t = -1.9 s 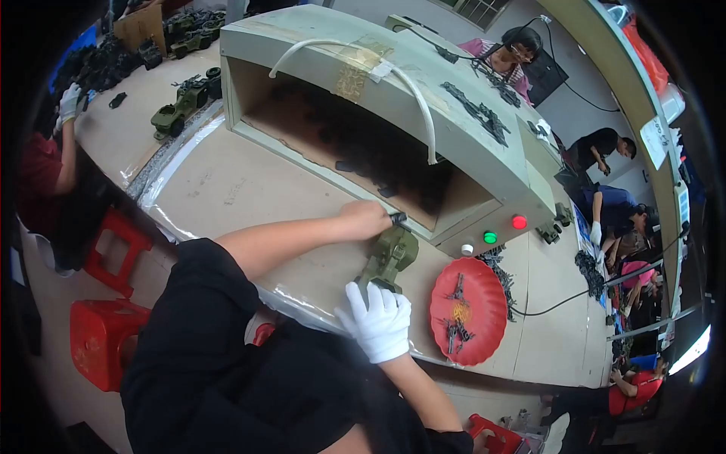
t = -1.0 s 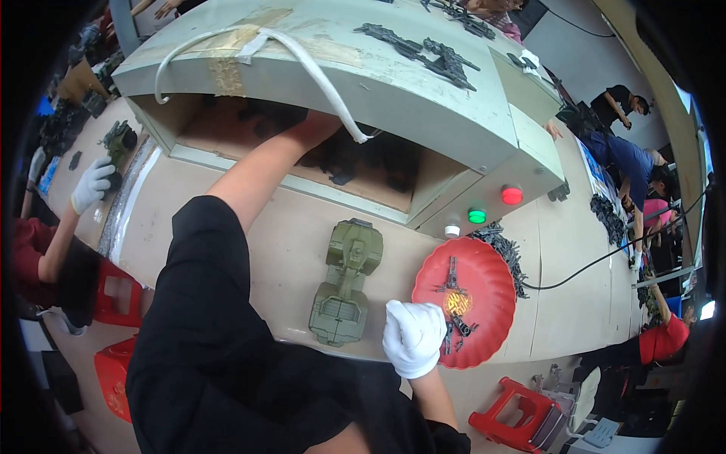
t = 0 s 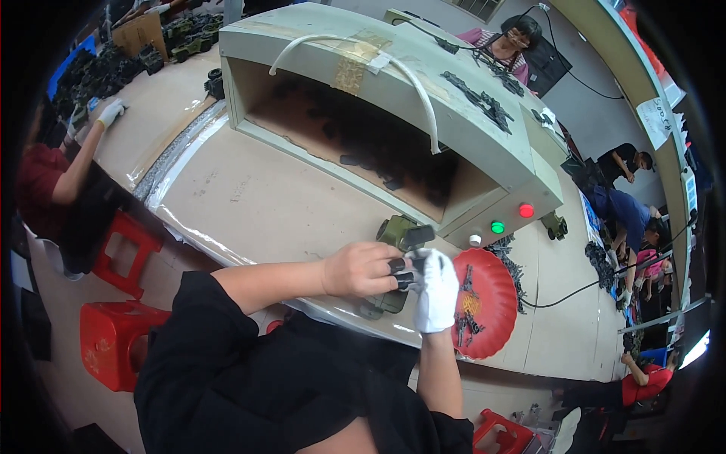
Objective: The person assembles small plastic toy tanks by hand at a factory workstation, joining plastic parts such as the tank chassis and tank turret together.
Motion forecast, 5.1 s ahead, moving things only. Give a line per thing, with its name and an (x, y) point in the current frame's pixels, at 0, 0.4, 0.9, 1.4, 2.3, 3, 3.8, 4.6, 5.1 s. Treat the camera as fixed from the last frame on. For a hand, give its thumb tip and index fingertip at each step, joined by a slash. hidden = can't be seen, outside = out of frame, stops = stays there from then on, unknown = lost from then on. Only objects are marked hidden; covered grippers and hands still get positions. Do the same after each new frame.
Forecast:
green toy vehicle chassis: (392, 263) (392, 263) (388, 269) (386, 274) (388, 283) (393, 283) (377, 262) (368, 258) (367, 257)
small gray plastic panel: (406, 268) (390, 206) (399, 223) (402, 226) (396, 243) (393, 238) hidden hidden hidden
small gray plastic panel: (419, 236) (415, 216) (415, 227) (417, 229) hidden (415, 236) (413, 238) (408, 270) (410, 270)
gray toy gun turret: (467, 284) (467, 284) (467, 284) (467, 284) (467, 284) (467, 284) (467, 288) (400, 246) (396, 254)
left hand: (386, 279)/(393, 276) (389, 213)/(398, 204) (392, 232)/(408, 212) (391, 235)/(414, 217) (384, 247)/(397, 224) (380, 273)/(381, 233) (385, 255)/(395, 213) (325, 270)/(353, 241) (328, 267)/(354, 242)
right hand: (434, 257)/(425, 251) (433, 220)/(428, 223) (426, 222)/(424, 229) (426, 223)/(420, 228) (417, 232)/(420, 237) (415, 239)/(417, 255) (470, 296)/(473, 282) (415, 255)/(411, 258) (418, 250)/(425, 255)

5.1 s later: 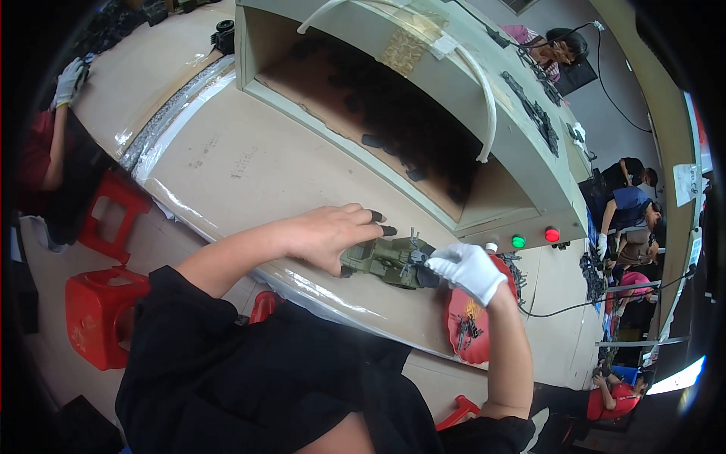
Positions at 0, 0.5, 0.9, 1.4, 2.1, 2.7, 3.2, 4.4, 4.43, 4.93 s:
green toy vehicle chassis: (386, 260) (360, 260) (369, 257) (371, 269) (381, 261) (297, 179) (173, 67) (172, 58) stops
green toy vehicle chassis: (563, 241) (563, 241) (563, 241) (563, 241) (563, 241) (563, 241) (563, 241) (550, 244) (555, 245) (479, 327)
small gray plastic panel: (427, 276) hidden hidden hidden hidden (353, 171) hidden hidden hidden hidden
gray toy gun turret: (413, 255) hidden hidden hidden hidden (339, 157) (173, 47) (173, 40) stops
left hand: (338, 262)/(370, 238) (345, 276)/(374, 247) (351, 273)/(379, 240) (351, 280)/(382, 248) (351, 278)/(364, 255) (266, 213)/(264, 180) (163, 99)/(147, 79) (419, 135)/(427, 122) (419, 134)/(428, 122) (398, 117)/(403, 108)
right hand: (437, 255)/(441, 259) (371, 256)/(373, 220) (377, 246)/(380, 214) (381, 252)/(381, 221) (398, 223)/(405, 208) (485, 270)/(494, 261) (548, 284)/(551, 281) (543, 258)/(555, 255) (545, 258)/(558, 257) (486, 325)/(485, 308)

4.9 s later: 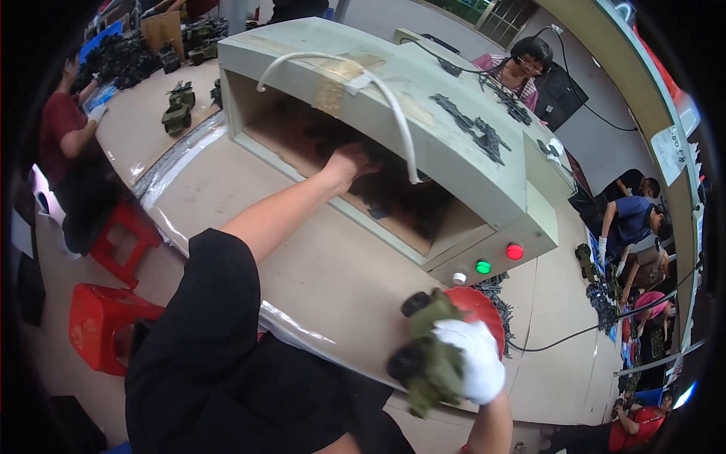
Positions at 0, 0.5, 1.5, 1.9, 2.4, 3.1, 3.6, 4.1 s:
green toy vehicle chassis: (429, 352) (362, 301) (367, 308) (365, 309) (361, 307) (349, 300) (348, 282) (354, 284)
small gray plastic panel: hidden (337, 224) (378, 254) (377, 256) (373, 253) (376, 263) (386, 274) (397, 287)
small gray plastic panel: hidden (352, 248) (396, 264) (396, 263) (399, 258) (389, 270) (380, 305) (390, 309)
gray toy gun turret: (448, 362) (448, 362) (448, 362) (448, 362) (448, 362) (448, 362) (437, 359) (476, 340)
left hand: (367, 159)/(372, 150) (317, 250)/(317, 248) (374, 266)/(385, 252) (373, 269)/(383, 252) (363, 267)/(379, 245) (354, 298)/(373, 257) (342, 289)/(383, 284) (318, 288)/(332, 250)
right hand: (449, 354)/(443, 335) (398, 304)/(381, 284) (402, 256)/(406, 268) (401, 254)/(402, 263) (388, 262)/(392, 264) (395, 277)/(400, 294) (441, 364)/(454, 356) (477, 339)/(481, 337)

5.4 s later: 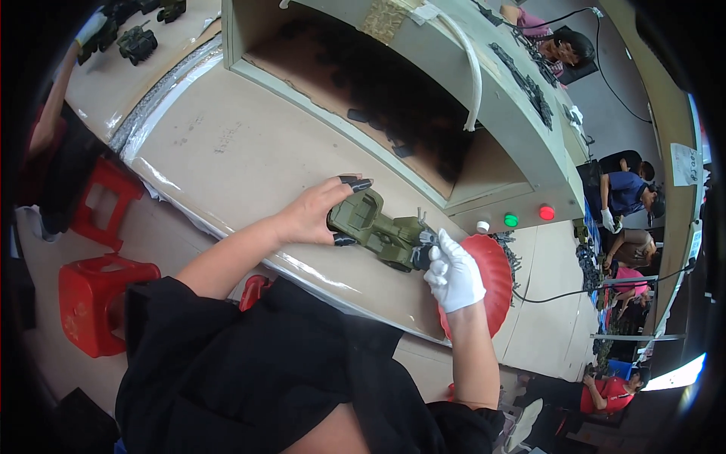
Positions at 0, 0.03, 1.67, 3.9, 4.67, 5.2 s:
left hand: (351, 239)/(366, 187) (351, 239)/(366, 187) (359, 252)/(372, 209) (482, 349)/(481, 342) (525, 293)/(526, 281) (528, 276)/(525, 264)
right hand: (449, 235)/(443, 242) (446, 235)/(440, 241) (381, 235)/(382, 202) (539, 372)/(537, 368) (552, 327)/(549, 325) (581, 253)/(580, 249)

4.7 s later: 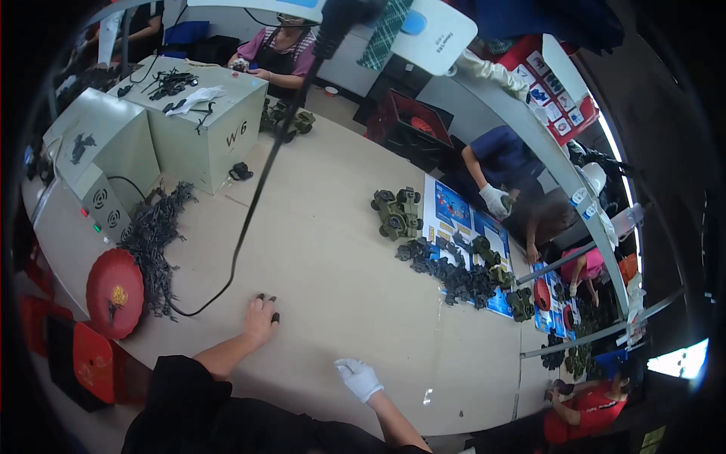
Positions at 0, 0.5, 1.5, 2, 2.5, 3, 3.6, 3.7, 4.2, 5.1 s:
green toy vehicle chassis: (388, 213) (388, 213) (291, 236) (229, 269) (229, 269) (207, 276) (193, 281) (193, 281) (191, 277) (132, 303)
green toy vehicle chassis: (408, 212) (408, 212) (312, 221) (237, 236) (237, 236) (225, 255) (203, 258) stops
green toy vehicle chassis: hidden hidden (415, 205) (396, 205) (319, 197) (249, 253) (216, 258) stops
left hand: (275, 322)/(273, 308) (274, 300)/(262, 286) (285, 310)/(272, 296) (277, 311)/(264, 300) (276, 306)/(259, 295) (233, 293)/(212, 290) (234, 369)/(234, 356) (208, 391)/(214, 382) (81, 279)/(79, 269) (90, 283)/(90, 272)
right hand: (343, 369)/(341, 365) (433, 252)/(434, 248) (315, 223)/(319, 206) (389, 186)/(403, 186) (321, 206)/(335, 183) (259, 265)/(259, 251) (254, 272)/(266, 254) (287, 268)/(301, 257) (191, 293)/(198, 275) (125, 306)/(140, 286)

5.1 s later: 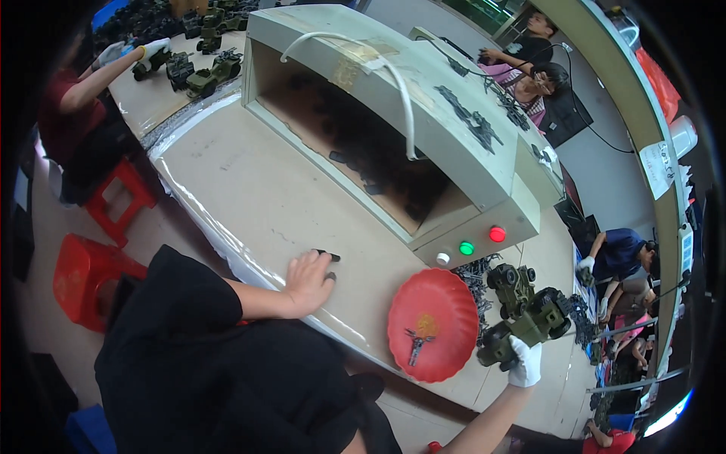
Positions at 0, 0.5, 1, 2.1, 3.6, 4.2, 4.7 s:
green toy vehicle chassis: (513, 337) (360, 250) (349, 272) (352, 278) (347, 289) (342, 268) (327, 248)
small gray plastic panel: hidden hidden hidden (351, 217) (366, 240) (370, 237) hidden
small gray plastic panel: hidden hidden hidden (390, 224) (385, 243) (380, 244) (373, 251)
gray toy gun turret: (416, 344) (416, 344) (416, 344) (416, 344) (416, 344) (416, 344) (429, 333)
left hand: (328, 282)/(327, 264) (366, 171)/(364, 164) (403, 135)/(403, 128) (354, 224)/(360, 211) (358, 270)/(365, 232) (347, 263)/(371, 231) (333, 250)/(369, 239)
right hand: (512, 342)/(519, 321) (338, 279)/(386, 274) (353, 262)/(371, 291) (406, 232)/(401, 238) (376, 244)/(379, 256) (445, 312)/(447, 314) (424, 346)/(435, 347)

